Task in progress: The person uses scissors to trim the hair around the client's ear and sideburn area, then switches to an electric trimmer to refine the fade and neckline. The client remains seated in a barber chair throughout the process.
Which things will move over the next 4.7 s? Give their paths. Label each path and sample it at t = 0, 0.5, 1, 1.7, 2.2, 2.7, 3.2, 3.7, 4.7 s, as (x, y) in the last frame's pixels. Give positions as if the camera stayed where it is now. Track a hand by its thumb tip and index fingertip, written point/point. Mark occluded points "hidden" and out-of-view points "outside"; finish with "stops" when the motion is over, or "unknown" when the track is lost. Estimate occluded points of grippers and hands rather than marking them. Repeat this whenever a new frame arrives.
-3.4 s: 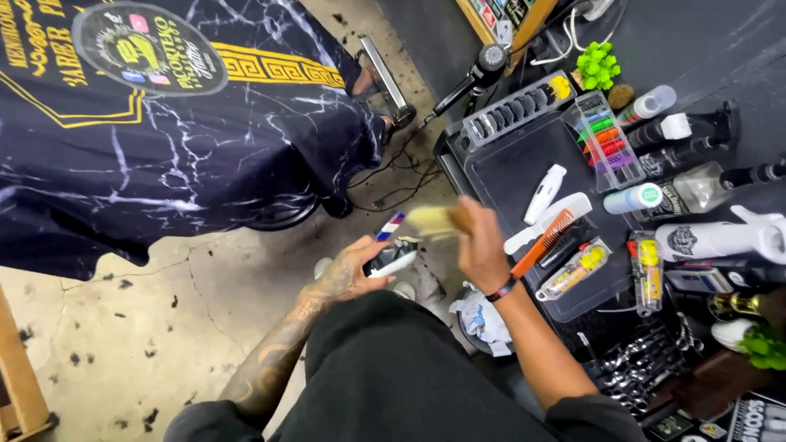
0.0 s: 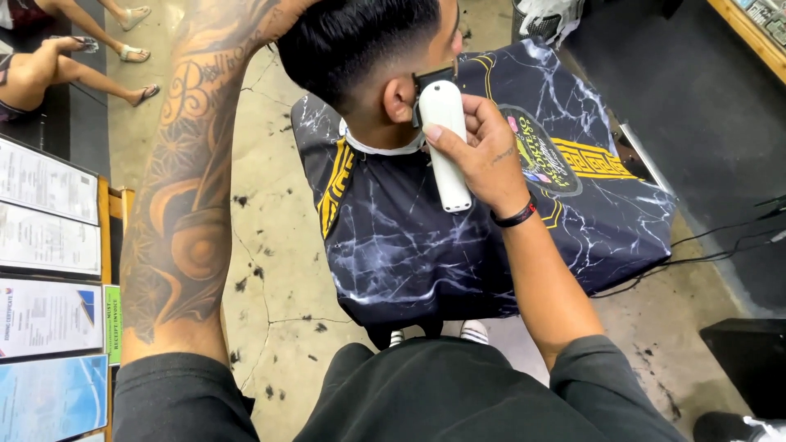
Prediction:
white cordless hair clipper: (445, 141) (441, 130) (444, 133) (444, 130) (453, 135) (461, 140) (455, 133) (455, 139) (445, 137)
right hand: (428, 130)/(446, 101) (425, 120)/(441, 92) (428, 127)/(441, 95) (432, 124)/(444, 94) (440, 122)/(446, 100) (445, 123)/(450, 101) (444, 123)/(449, 99) (441, 125)/(453, 104) (427, 129)/(444, 96)

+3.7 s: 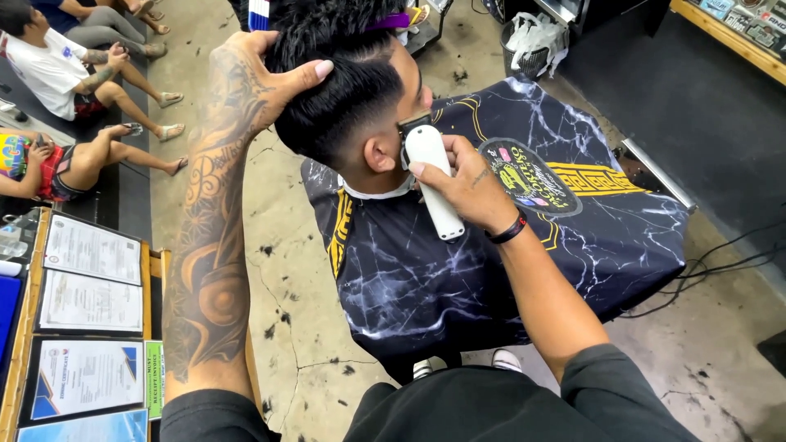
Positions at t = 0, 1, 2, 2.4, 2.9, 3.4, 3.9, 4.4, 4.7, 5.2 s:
white cordless hair clipper: (432, 178) (422, 178) (484, 211) (534, 231) (531, 240) (498, 266) (411, 253) (374, 222) (367, 221) (375, 214)
small red, white and blue striped fade brush: (259, 16) (259, 20) (253, 52) (408, 159) (386, 145) (350, 201) (301, 173) (299, 152) stops
left hand: (328, 62)/(302, 53) (329, 62)/(299, 67) (295, 100)/(299, 69) (412, 212)/(420, 193) (439, 199)/(418, 188) (339, 205)/(330, 222) (324, 197)/(315, 203) (365, 175)/(318, 155) stops
right hand: (417, 169)/(428, 149) (404, 173)/(418, 143) (470, 197)/(469, 180) (504, 228)/(509, 199) (525, 215)/(512, 201) (506, 234)/(465, 232) (400, 252)/(395, 234) (355, 222)/(370, 197) (349, 219)/(363, 196) (362, 209)/(367, 194)

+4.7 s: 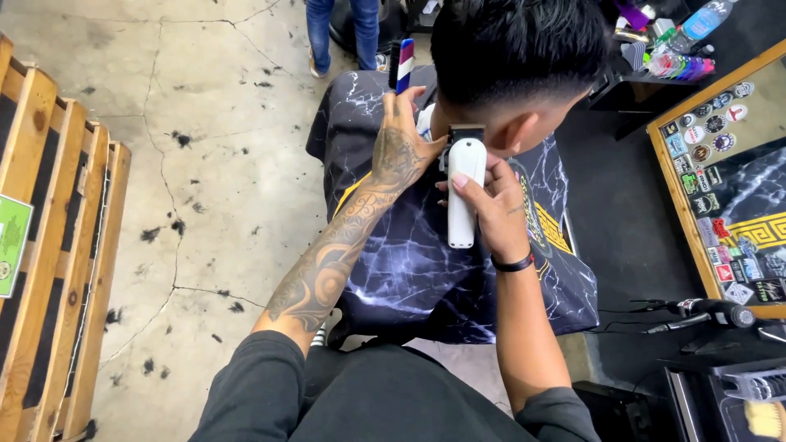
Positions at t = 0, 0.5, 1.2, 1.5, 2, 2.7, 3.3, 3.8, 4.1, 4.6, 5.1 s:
white cordless hair clipper: (464, 188) (483, 186) (465, 192) (466, 187) (464, 186) (476, 186) (483, 189) (488, 188) (498, 186) (502, 185) (506, 186)
right hand: (455, 178)/(465, 159) (480, 176)/(477, 160) (454, 183)/(462, 161) (456, 177)/(462, 159) (459, 175)/(462, 157) (476, 173)/(469, 158) (481, 173)/(475, 156) (484, 170)/(479, 152) (496, 168)/(487, 152) (505, 165)/(492, 150) (515, 164)/(496, 152)

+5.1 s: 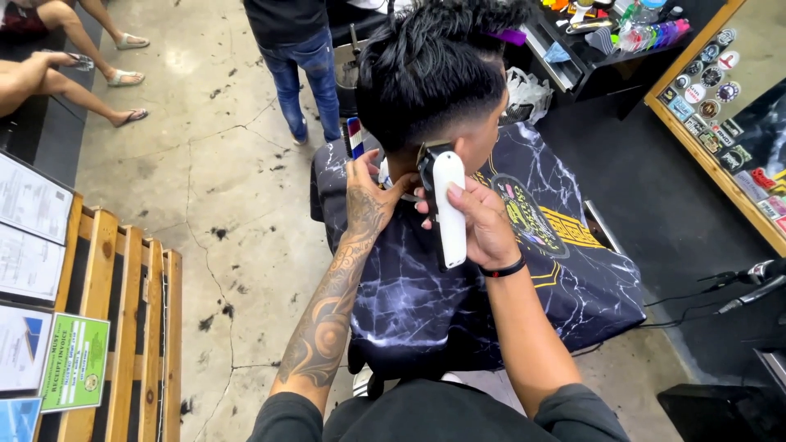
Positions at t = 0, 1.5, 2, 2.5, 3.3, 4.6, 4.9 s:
white cordless hair clipper: (448, 206) (481, 283) (454, 254) (417, 216) (414, 217) (416, 216) (420, 230)
small red, white and blue striped fade brush: (354, 142) (415, 159) (400, 189) (352, 133) (351, 136) (353, 140) (352, 145)
left hand: (415, 178)/(374, 150) (406, 179)/(394, 189) (392, 203)/(379, 207) (404, 172)/(372, 144) (405, 173)/(373, 146) (408, 178)/(373, 149) (402, 176)/(366, 151)
right hand: (447, 185)/(432, 179) (483, 279)/(462, 255) (441, 257)/(445, 220) (404, 215)/(413, 186) (402, 215)/(412, 185) (406, 214)/(409, 185) (416, 228)/(413, 197)

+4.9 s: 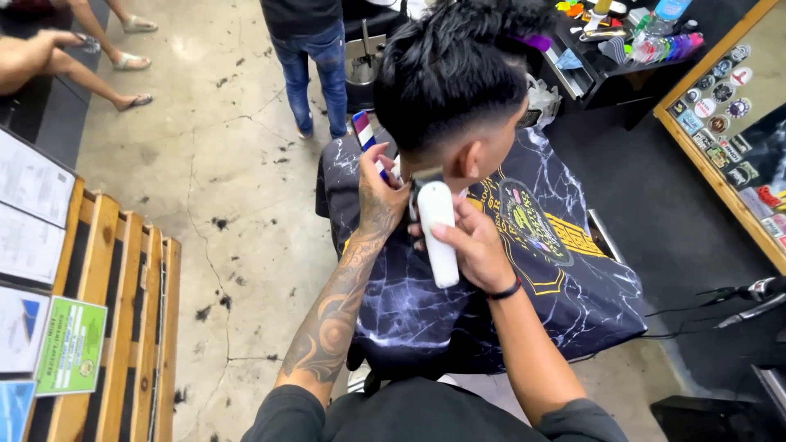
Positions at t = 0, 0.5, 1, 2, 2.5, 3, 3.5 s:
white cordless hair clipper: (436, 230) (467, 256) (454, 210) (460, 204) (468, 197) (518, 184) (515, 177)
small red, white and blue striped fade brush: (368, 140) (422, 177) (349, 240) (349, 271) stops
left hand: (417, 174)/(383, 147) (409, 191)/(416, 194) (345, 255)/(340, 254) (341, 278)/(338, 279) (342, 275)/(339, 276) (348, 275)/(345, 283) (348, 274)/(347, 282)
right hand: (432, 228)/(430, 196) (464, 248)/(453, 222) (453, 194)/(457, 179) (467, 188)/(465, 180) (475, 184)/(469, 177) (508, 192)/(531, 155) (505, 183)/(525, 145)

